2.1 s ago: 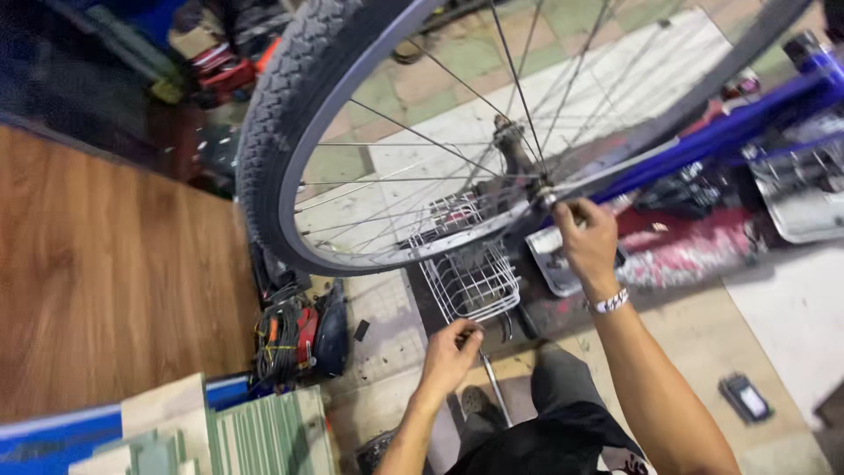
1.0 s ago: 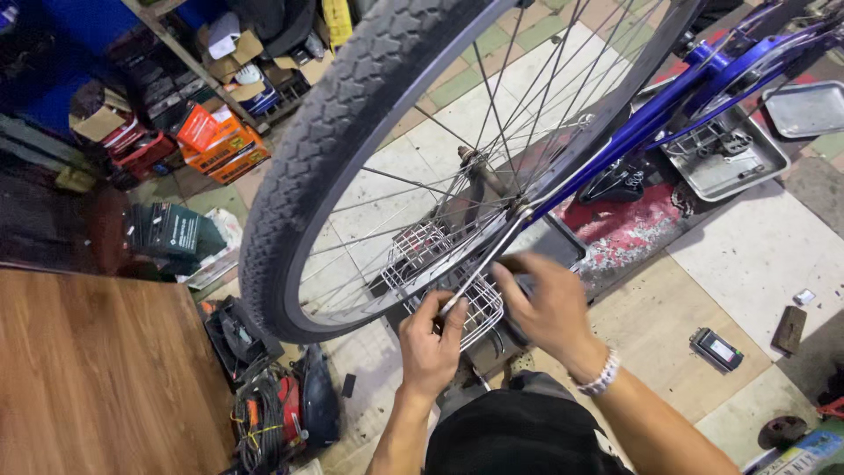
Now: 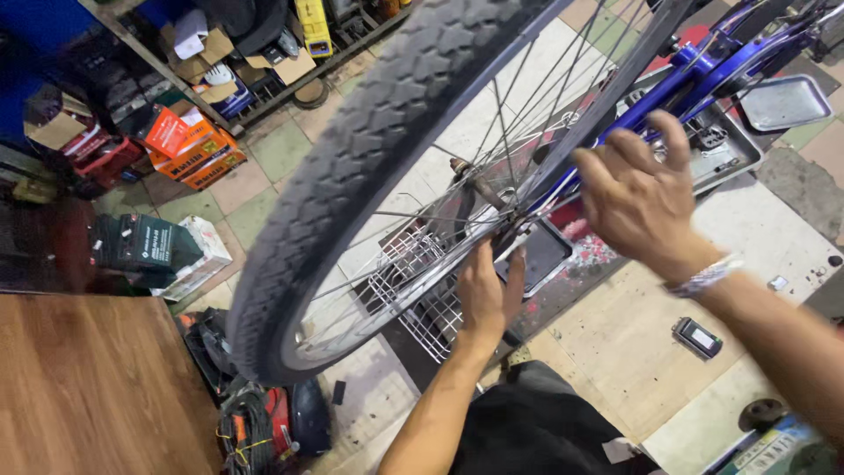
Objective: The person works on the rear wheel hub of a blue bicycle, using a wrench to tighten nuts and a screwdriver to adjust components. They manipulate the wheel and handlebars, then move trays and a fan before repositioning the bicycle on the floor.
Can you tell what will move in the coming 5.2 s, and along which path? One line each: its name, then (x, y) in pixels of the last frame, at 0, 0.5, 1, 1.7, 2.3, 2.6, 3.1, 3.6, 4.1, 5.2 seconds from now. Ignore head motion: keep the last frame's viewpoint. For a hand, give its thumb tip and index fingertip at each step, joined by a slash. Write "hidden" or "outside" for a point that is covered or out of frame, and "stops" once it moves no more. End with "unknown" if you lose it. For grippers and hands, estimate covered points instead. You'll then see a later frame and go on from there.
metal ratchet wrench: (551, 211) (531, 230) (549, 232) (545, 211) (554, 201) (549, 203) (542, 215) (549, 211) (529, 241) (549, 230)
left hand: (523, 253)/(495, 230) (513, 238)/(492, 234) (530, 258)/(491, 233) (523, 242)/(501, 233) (518, 245)/(500, 235) (515, 241)/(501, 229) (513, 245)/(499, 236) (515, 241)/(500, 238) (525, 238)/(505, 235) (529, 244)/(504, 237)
right hand: (574, 179)/(590, 167) (545, 229)/(550, 232) (561, 232)/(573, 223) (575, 201)/(606, 186) (582, 193)/(607, 190) (579, 198)/(608, 192) (581, 204)/(601, 203) (568, 209)/(611, 194) (539, 241)/(551, 249) (565, 231)/(591, 230)

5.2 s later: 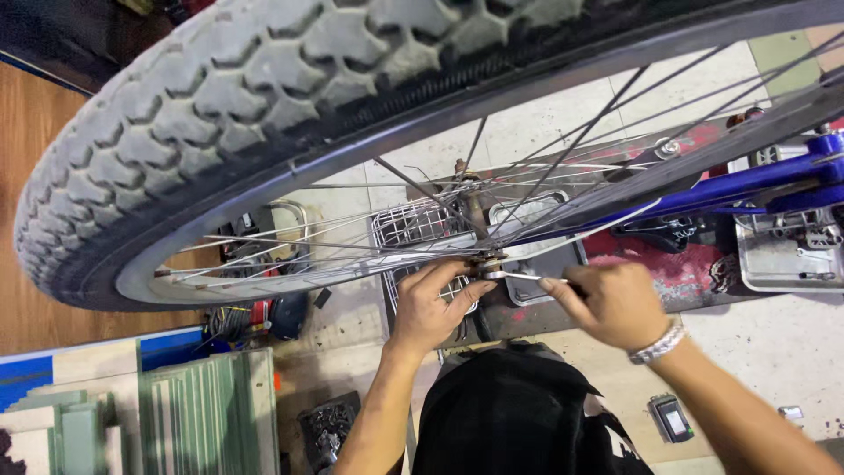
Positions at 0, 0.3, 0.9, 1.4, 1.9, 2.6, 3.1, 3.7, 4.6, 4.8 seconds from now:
metal ratchet wrench: (530, 277) (536, 270) (531, 268) (496, 279) (499, 287) (555, 270) (552, 266) (522, 267) (501, 274) (492, 274)
right hand: (543, 288)/(573, 298) (552, 280)/(594, 279) (542, 276)/(561, 277) (495, 291)/(469, 277) (479, 302)/(477, 303) (571, 284)/(623, 279) (566, 271)/(609, 260) (538, 273)/(553, 277) (513, 277)/(516, 290) (496, 282)/(476, 290)

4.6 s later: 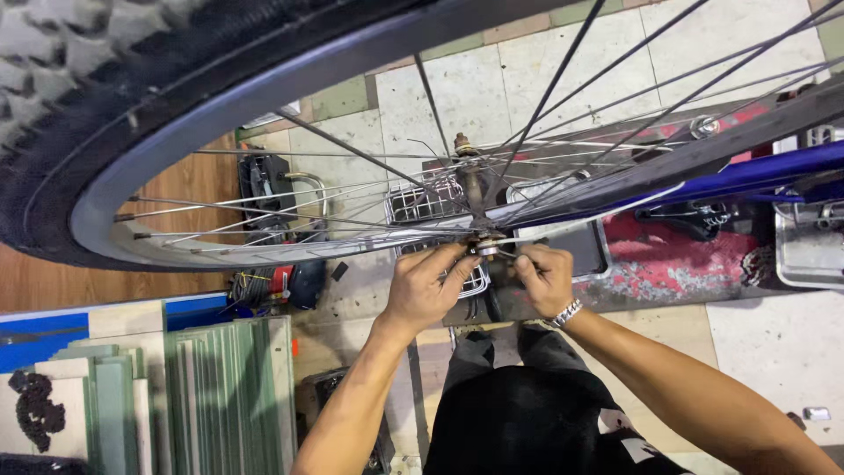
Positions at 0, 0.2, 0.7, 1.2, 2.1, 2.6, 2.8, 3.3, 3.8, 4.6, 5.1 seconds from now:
metal ratchet wrench: (506, 253) (498, 253) (499, 296) (255, 314) (344, 151) (477, 85) (488, 84) (491, 88) (491, 134) (441, 141) (464, 156)
blue bicycle with spoked wheel and wire basket: (473, 193) (480, 188) (483, 209) (483, 209) (483, 209) (483, 209) (483, 209) (470, 199) (474, 193) (478, 183) (478, 183)
left hand: (478, 259)/(470, 247) (477, 258)/(470, 245) (436, 299)/(429, 272) (243, 312)/(247, 298) (343, 123)/(367, 115) (486, 56)/(496, 67) (499, 60)/(513, 67) (515, 65)/(528, 75) (501, 115)/(517, 122) (356, 125)/(362, 138) (447, 123)/(452, 138)
right hand: (517, 257)/(522, 270) (501, 261)/(482, 269) (507, 294)/(490, 301) (275, 323)/(278, 324) (329, 168)/(340, 165) (371, 109)/(382, 120) (375, 141)/(384, 154) (438, 128)/(443, 145) (459, 123)/(453, 135) (421, 53)/(421, 81) (469, 129)/(447, 135)

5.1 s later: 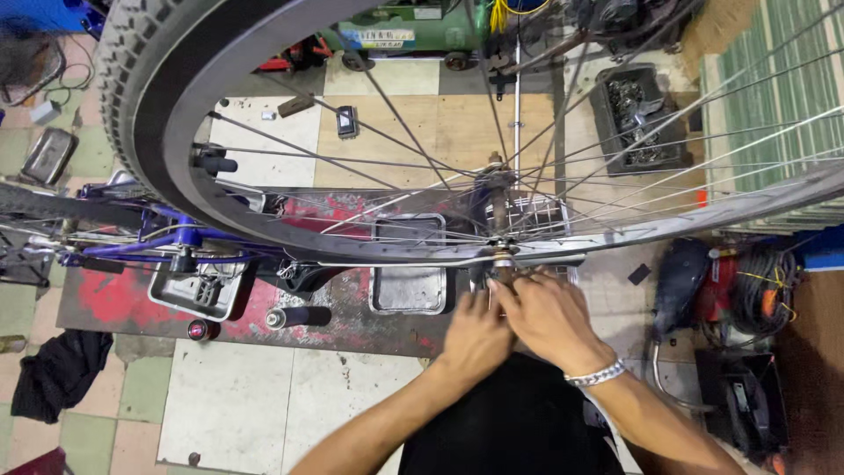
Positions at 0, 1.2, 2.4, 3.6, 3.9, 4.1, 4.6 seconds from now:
metal ratchet wrench: (498, 277) (451, 275) (631, 297) (517, 304) (547, 291) (553, 288) (557, 274)
left hand: (509, 326)/(507, 310) (451, 281)/(424, 271) (630, 316)/(625, 289) (489, 287)/(466, 255) (492, 288)/(467, 251) (492, 283)/(465, 256) (492, 275)/(467, 262)
right hand: (493, 286)/(514, 297) (521, 293)/(527, 263) (584, 382)/(593, 363) (534, 311)/(539, 309) (571, 306)/(589, 300) (582, 308)/(610, 304) (580, 297)/(629, 304)

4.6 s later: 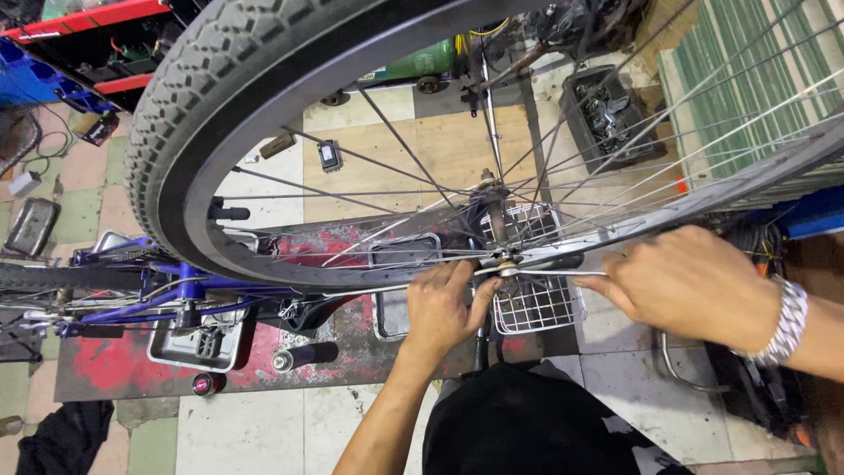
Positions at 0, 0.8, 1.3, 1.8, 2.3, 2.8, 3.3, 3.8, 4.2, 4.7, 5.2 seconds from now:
metal ratchet wrench: (561, 273) (529, 289) (536, 281) (556, 274) (553, 291) (529, 281) (559, 279) (564, 274) (551, 287) (596, 308) (769, 288)
left hand: (499, 283)/(472, 274) (502, 281)/(475, 269) (502, 285)/(474, 266) (497, 278)/(476, 265) (500, 281)/(475, 266) (503, 280)/(478, 264) (500, 281)/(479, 259) (499, 277)/(479, 259) (501, 278)/(480, 260) (507, 293)/(478, 254) (718, 285)/(682, 269)
right hand: (587, 292)/(634, 293) (538, 296)/(528, 292) (549, 293)/(565, 297) (584, 285)/(606, 287) (593, 314)/(607, 306) (538, 297)/(544, 300) (583, 293)/(600, 293) (591, 297)/(631, 296) (588, 310)/(610, 302) (612, 329)/(646, 330) (805, 309)/(799, 327)

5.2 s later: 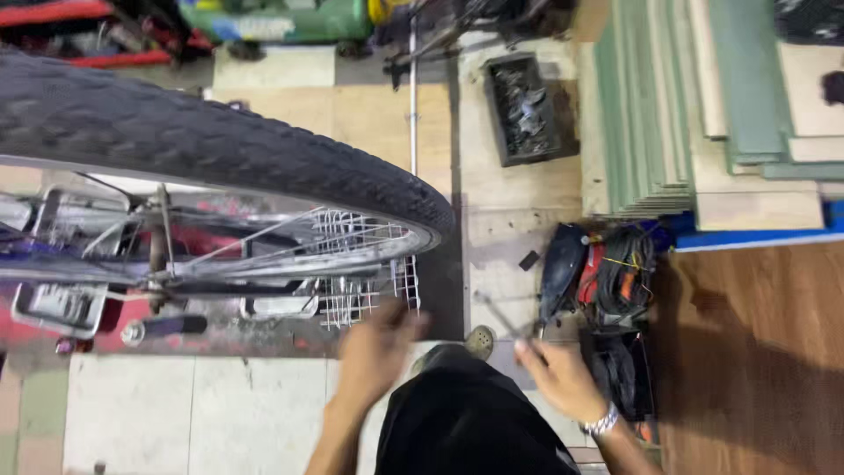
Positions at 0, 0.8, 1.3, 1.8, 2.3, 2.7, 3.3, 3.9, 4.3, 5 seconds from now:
metal ratchet wrench: (506, 325) (393, 95) (231, 75) (122, 138) (101, 146) (112, 158) (148, 179) (236, 211) (195, 193) (133, 177)
blue bicycle with spoked wheel and wire basket: (160, 247) (160, 247) (160, 247) (169, 239) (186, 249) (197, 257) (178, 236) (189, 240) (181, 241) (203, 248)
left hand: (410, 326)/(394, 305) (449, 156)/(442, 162) (264, 119)/(250, 130) (181, 160)/(189, 173) (188, 171)/(202, 195) (203, 184)/(212, 206) (177, 176)/(193, 205) (179, 172)/(201, 198) (177, 169)/(195, 200) (202, 186)/(219, 210)
right hand: (521, 350)/(523, 365) (410, 85)/(405, 85) (228, 52)/(216, 45) (101, 125)/(69, 121) (55, 132)/(39, 130) (76, 140)/(56, 139) (94, 148)/(111, 171) (218, 199)/(218, 198) (175, 179)/(180, 181) (106, 154)/(88, 159)

